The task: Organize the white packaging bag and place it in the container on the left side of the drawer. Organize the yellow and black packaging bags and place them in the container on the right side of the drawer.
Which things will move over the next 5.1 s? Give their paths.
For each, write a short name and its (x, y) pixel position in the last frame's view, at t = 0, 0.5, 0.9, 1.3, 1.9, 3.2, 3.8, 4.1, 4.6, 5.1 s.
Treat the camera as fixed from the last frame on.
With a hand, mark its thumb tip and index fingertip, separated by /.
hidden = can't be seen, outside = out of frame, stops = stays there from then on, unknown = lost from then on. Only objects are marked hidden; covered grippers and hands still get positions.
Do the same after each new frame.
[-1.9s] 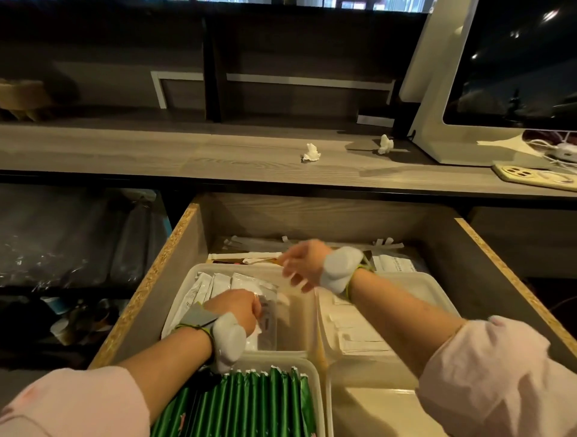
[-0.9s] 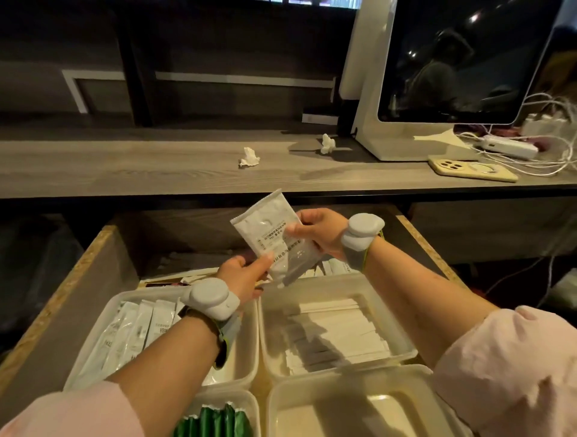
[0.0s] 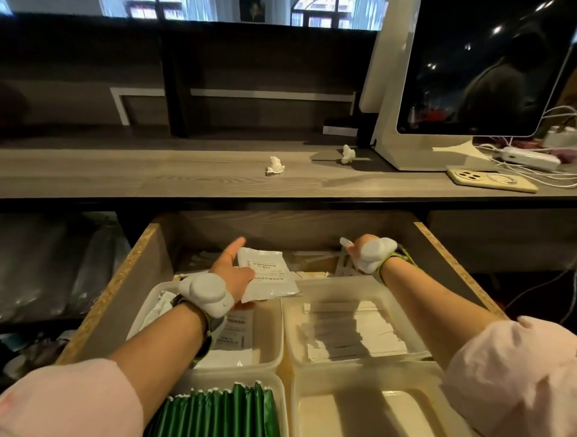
white printed packet: (267, 274) (237, 304) (242, 328) (247, 338) hidden hidden hidden hidden hidden hidden
white printed packet: (346, 261) (249, 284) (249, 329) (249, 337) hidden hidden hidden hidden hidden hidden
translucent tub of wrapped stirrers: (352, 323) (352, 323) (352, 323) (352, 323) (364, 323) (193, 314) (203, 323) stops
small bunch of white wrapped stirrers: hidden hidden hidden hidden hidden (374, 288) (344, 276) (316, 284) (317, 285) (345, 304)
left hand: (252, 271)/(248, 241) (245, 263)/(250, 289) (236, 314)/(230, 316) (248, 318)/(246, 304) (308, 309)/(291, 308) (129, 271)/(115, 275) (325, 280)/(329, 273) (309, 270)/(316, 266) (310, 275)/(318, 270) (325, 289)/(327, 285)
right hand: (348, 241)/(353, 241) (266, 299)/(249, 292) (259, 304)/(247, 303) (300, 288)/(298, 291) (393, 281)/(397, 292) (268, 280)/(276, 278) (341, 293)/(359, 264) (323, 287)/(325, 273) (336, 302)/(334, 309) (327, 295)/(325, 302)

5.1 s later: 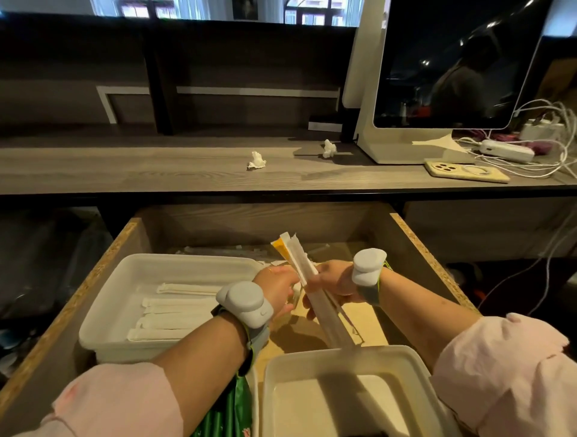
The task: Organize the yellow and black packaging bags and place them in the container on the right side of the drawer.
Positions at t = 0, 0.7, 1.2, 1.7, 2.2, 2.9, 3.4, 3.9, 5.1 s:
yellow Nescafe stick packet: (283, 250) (293, 259) (313, 250) (341, 337) (325, 416) stops
small bunch of white wrapped stirrers: (316, 290) (304, 303) (302, 307) (271, 255) (301, 282) (282, 279) (185, 265) (210, 302) hidden
left hand: (297, 276)/(301, 274) (296, 272)/(303, 269) (306, 273)/(310, 283) (273, 241)/(282, 244) (307, 281)/(312, 276) (285, 246)/(297, 264) (157, 221)/(151, 213) (222, 244)/(224, 237) (226, 253)/(232, 247)
right hand: (301, 283)/(300, 290) (299, 242)/(300, 241) (311, 229)/(315, 237) (313, 311)/(318, 314) (319, 245)/(320, 253) (307, 245)/(298, 243) (216, 278)/(216, 279) (321, 268)/(300, 252) (266, 278)/(261, 268)

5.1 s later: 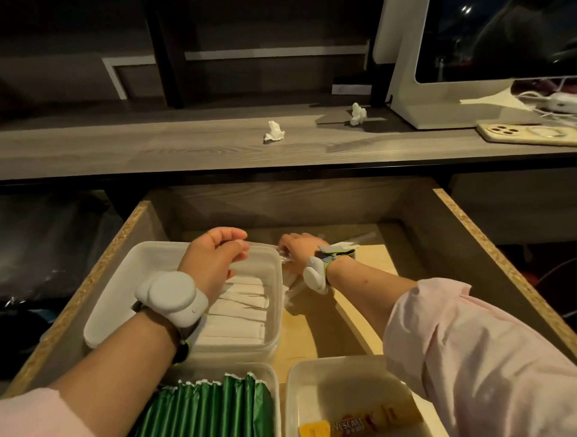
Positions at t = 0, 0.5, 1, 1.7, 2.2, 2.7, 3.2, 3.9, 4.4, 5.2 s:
yellow Nescafe stick packet: hidden hidden hidden (345, 244) (345, 260) (342, 257) (318, 257) (345, 429) outside outside
thick bunch of white wrapped stirrers: (302, 261) (324, 274) (331, 280) (344, 266) (347, 268) (346, 277) (343, 259) (346, 261) (333, 235) (345, 293)
left hand: (242, 240)/(248, 234) (255, 245)/(263, 239) (262, 245)/(270, 241) (327, 212)/(337, 197) (329, 205)/(330, 207) (332, 215)/(330, 219) (282, 197)/(284, 199) (324, 377)/(317, 370) (359, 233)/(337, 225) unknown
right hand: (288, 263)/(283, 252) (340, 278)/(343, 255) (332, 281)/(335, 283) (324, 252)/(321, 253) (324, 261)/(324, 255) (320, 264)/(319, 259) (332, 270)/(328, 267) (330, 270)/(333, 263) (321, 244)/(315, 226) (323, 231)/(312, 235)

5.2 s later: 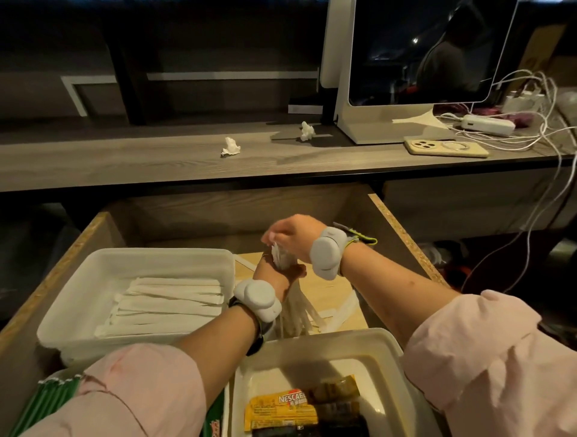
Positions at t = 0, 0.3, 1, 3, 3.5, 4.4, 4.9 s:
thick bunch of white wrapped stirrers: (288, 284) (274, 260) (239, 197) (141, 292) (141, 292) (141, 292) hidden
loose bunch of white wrapped stirrers: hidden hidden hidden (255, 311) (302, 290) (281, 268) (251, 257)
right hand: (270, 231)/(262, 236) (290, 195)/(284, 196) (308, 231)/(277, 241) (337, 284)/(341, 277) (320, 283)/(329, 278) (296, 262)/(288, 272) (288, 257)/(279, 260)

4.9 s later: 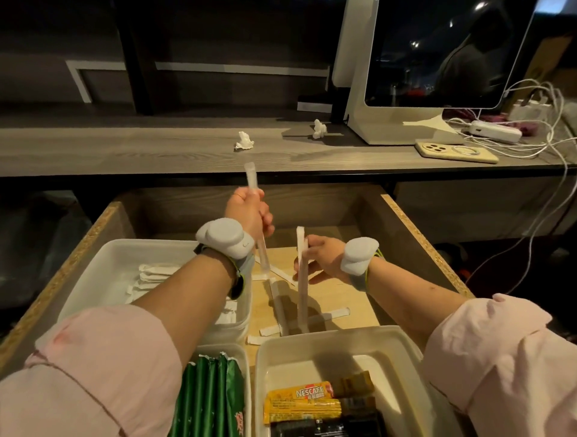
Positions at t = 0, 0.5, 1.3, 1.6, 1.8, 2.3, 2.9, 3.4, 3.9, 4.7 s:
loose bunch of white wrapped stirrers: (279, 252) (284, 257) (261, 251) (277, 262) (263, 244) (247, 236) (252, 230) (229, 219) (227, 219) (237, 232)
left hand: (256, 193)/(264, 195) (291, 243)/(297, 238) (281, 232)/(281, 233) (295, 241)/(293, 255) (265, 218)/(279, 232) (244, 205)/(259, 214) (266, 209)/(275, 218) (228, 191)/(245, 201) (224, 192)/(240, 203) (242, 206)/(249, 213)
right hand: (303, 254)/(294, 256) (299, 229)/(295, 233) (311, 271)/(317, 276) (284, 261)/(286, 266) (294, 255)/(302, 258) (291, 272)/(291, 273) (266, 249)/(268, 258) (272, 312)/(277, 303) (270, 271)/(270, 273) (314, 286)/(319, 285)

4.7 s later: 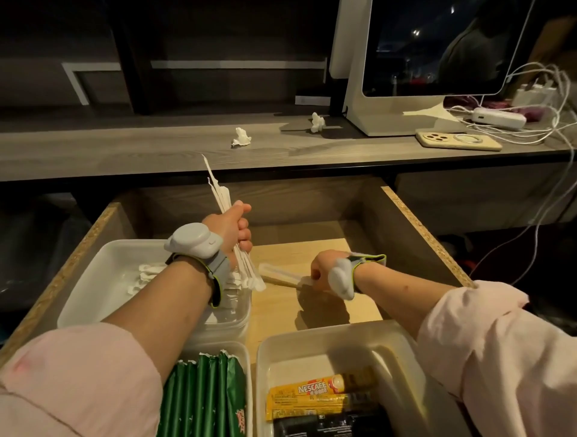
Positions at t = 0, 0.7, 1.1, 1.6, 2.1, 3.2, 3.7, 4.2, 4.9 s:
translucent tub of wrapped stirrers: (155, 288) (155, 288) (155, 288) (155, 288) (155, 288) (288, 226) (320, 282) (281, 299) (281, 299)
loose bunch of white wrapped stirrers: (234, 230) (238, 230) (229, 234) (190, 213) (166, 280) hidden hidden hidden hidden
left hand: (241, 203)/(247, 210) (254, 203)/(262, 218) (252, 212)/(242, 228) (172, 170)/(189, 188) (124, 200)/(130, 200) (224, 227)/(228, 184) (253, 275)/(257, 239) (181, 262)/(184, 258) (174, 287)/(186, 276)
right hand: (316, 282)/(321, 281) (238, 136)/(232, 113) (223, 151)/(219, 120) (207, 216)/(204, 207) (198, 278)/(202, 272) (343, 204)/(348, 212) (357, 248)/(361, 255) (297, 270)/(301, 265) (216, 262)/(213, 245)

